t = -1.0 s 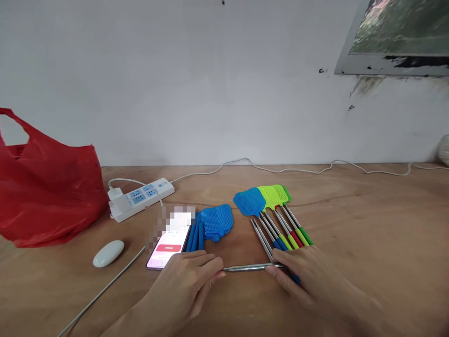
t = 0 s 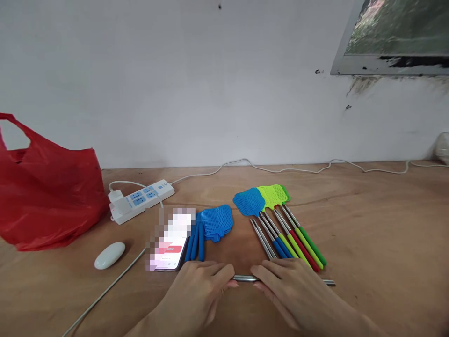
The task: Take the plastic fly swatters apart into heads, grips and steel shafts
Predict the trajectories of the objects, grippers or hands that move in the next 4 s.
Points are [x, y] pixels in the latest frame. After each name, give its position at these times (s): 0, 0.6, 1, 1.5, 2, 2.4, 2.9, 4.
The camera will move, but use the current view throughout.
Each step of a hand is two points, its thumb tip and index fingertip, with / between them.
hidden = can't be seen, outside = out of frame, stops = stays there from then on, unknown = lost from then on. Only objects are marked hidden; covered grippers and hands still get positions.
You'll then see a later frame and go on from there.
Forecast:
telescopic steel shaft: [254, 279] [256, 276] [257, 278] [249, 284] [255, 273] [246, 280] [248, 272] [254, 281]
left hand: [230, 274]/[221, 295] [223, 280]/[225, 286] [212, 283]/[218, 301] [219, 285]/[223, 300] [209, 273]/[206, 286] [216, 281]/[209, 295] [221, 278]/[209, 286] [220, 283]/[215, 297]
right hand: [261, 281]/[260, 287] [276, 278]/[269, 281] [278, 283]/[273, 289] [273, 281]/[272, 294] [282, 273]/[283, 282] [269, 281]/[261, 280] [281, 269]/[277, 277] [274, 274]/[275, 286]

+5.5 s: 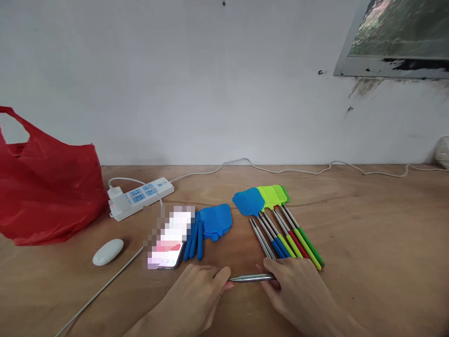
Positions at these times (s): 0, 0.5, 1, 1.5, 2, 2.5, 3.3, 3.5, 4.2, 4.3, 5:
telescopic steel shaft: [256, 277] [256, 268] [270, 242] [257, 251] [261, 255] stops
blue fly swatter head: [248, 202] [248, 202] [248, 202] [248, 202] [248, 202] [244, 204] [268, 173] [299, 194] [307, 170] [308, 170] [286, 195]
blue fly swatter grip: [279, 251] [279, 251] [279, 251] [279, 251] [279, 251] [288, 271] [266, 256] [238, 252] [266, 240] [265, 240] [231, 261]
telescopic steel shaft: [269, 236] [269, 236] [269, 236] [269, 236] [269, 236] [265, 236] [267, 218] [261, 227] [281, 216] [281, 214] [255, 233]
left hand: [218, 282]/[219, 299] [227, 260]/[211, 289] [229, 244]/[215, 261] [226, 246]/[216, 260] [225, 249]/[217, 263] [223, 249]/[217, 262] [228, 255]/[226, 264] [220, 262]/[219, 269] [217, 252]/[219, 259] [217, 252]/[219, 259] [230, 256]/[226, 263]
right hand: [268, 272]/[273, 284] [261, 271]/[264, 278] [268, 239]/[258, 225] [256, 245]/[247, 237] [268, 228]/[266, 230] [267, 237]/[273, 241] [265, 218]/[267, 220] [258, 226]/[262, 227] [274, 212]/[276, 214] [274, 210]/[275, 213] [256, 227]/[255, 230]

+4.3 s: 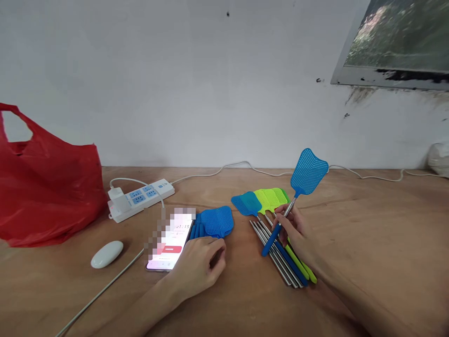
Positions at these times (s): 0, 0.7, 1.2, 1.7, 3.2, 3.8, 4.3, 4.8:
blue fly swatter head: [309, 172] [289, 197] [290, 197] [295, 200] [302, 207] [288, 204] [282, 201] [283, 191]
blue fly swatter grip: [272, 240] [241, 260] [236, 261] [235, 261] [240, 253] [242, 269] [250, 296] [222, 264]
telescopic steel shaft: [285, 215] [261, 233] [259, 234] [258, 237] [259, 237] [260, 244] [262, 260] [277, 259]
left hand: [219, 255]/[221, 262] [233, 258]/[229, 266] [232, 268]/[225, 272] [229, 269]/[226, 272] [241, 250]/[229, 274] [235, 276]/[235, 296] unknown
right hand: [276, 213]/[277, 215] [259, 228]/[258, 233] [254, 230]/[254, 234] [258, 231]/[256, 235] [272, 225]/[267, 234] [268, 221]/[268, 235] [263, 209]/[275, 231] [267, 210]/[277, 224]

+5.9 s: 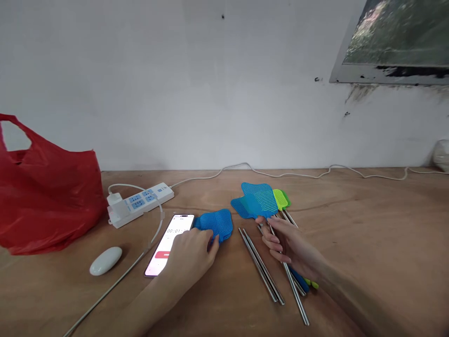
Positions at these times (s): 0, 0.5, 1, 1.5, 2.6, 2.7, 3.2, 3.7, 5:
blue fly swatter head: [260, 200] [248, 202] [231, 220] [228, 219] [219, 229] [225, 234] [233, 233] [220, 224] [219, 225]
blue fly swatter grip: [203, 250] [203, 254] [203, 260] stops
telescopic steel shaft: [288, 272] [292, 267] [291, 272] [289, 273] [291, 276] [291, 276] [291, 275] [290, 275] [282, 252]
left hand: [213, 236]/[205, 252] [221, 237]/[209, 257] [215, 222]/[211, 243] [214, 222]/[208, 243] [209, 215]/[207, 216] [210, 217]/[208, 219] [234, 259]/[233, 234] [225, 246]/[218, 227] [217, 235]/[221, 229]
right hand: [266, 219]/[259, 223] [264, 225]/[259, 238] [256, 240]/[268, 257] [253, 240]/[274, 260] [254, 238]/[272, 258] [254, 238]/[272, 258] [254, 238]/[272, 257] [260, 231]/[264, 245] [252, 257]/[256, 263]

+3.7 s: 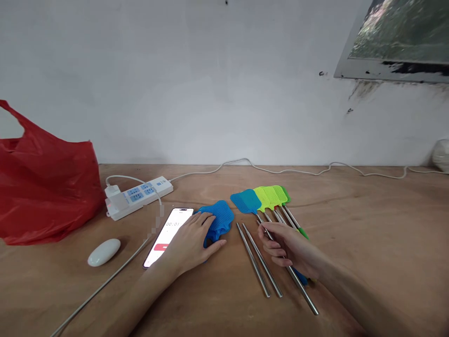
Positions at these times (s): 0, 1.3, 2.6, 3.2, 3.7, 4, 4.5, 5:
telescopic steel shaft: [289, 268] [281, 246] [289, 234] [288, 268] [293, 263] [277, 257] [244, 235] [241, 270]
left hand: [224, 240]/[217, 221] [216, 229]/[220, 223] [220, 232]/[225, 230] [221, 231]/[215, 244] [213, 221]/[206, 238] [214, 223]/[206, 240] [233, 248]/[220, 261] [229, 275]/[212, 288]
right hand: [259, 225]/[264, 239] [251, 250]/[255, 257] [295, 196]/[290, 216] [263, 215]/[267, 239] [262, 224]/[259, 242] [268, 215]/[263, 230] [257, 226]/[253, 232] [261, 266]/[269, 281]

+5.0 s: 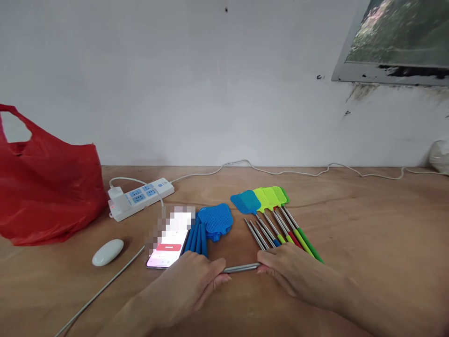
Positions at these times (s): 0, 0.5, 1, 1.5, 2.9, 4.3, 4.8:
telescopic steel shaft: [241, 269] [233, 272] [234, 284] [232, 279] [224, 275] [235, 289] [237, 285]
left hand: [229, 273]/[213, 286] [209, 282]/[198, 295] [226, 288]/[217, 303] [218, 286]/[210, 302] [212, 279]/[208, 291] [242, 292]/[238, 299] [248, 290]/[243, 298]
right hand: [261, 265]/[268, 279] [272, 267]/[284, 283] [267, 276]/[286, 293] [270, 268]/[276, 283] [306, 224]/[275, 207] [257, 230]/[243, 220] [263, 225]/[247, 219]

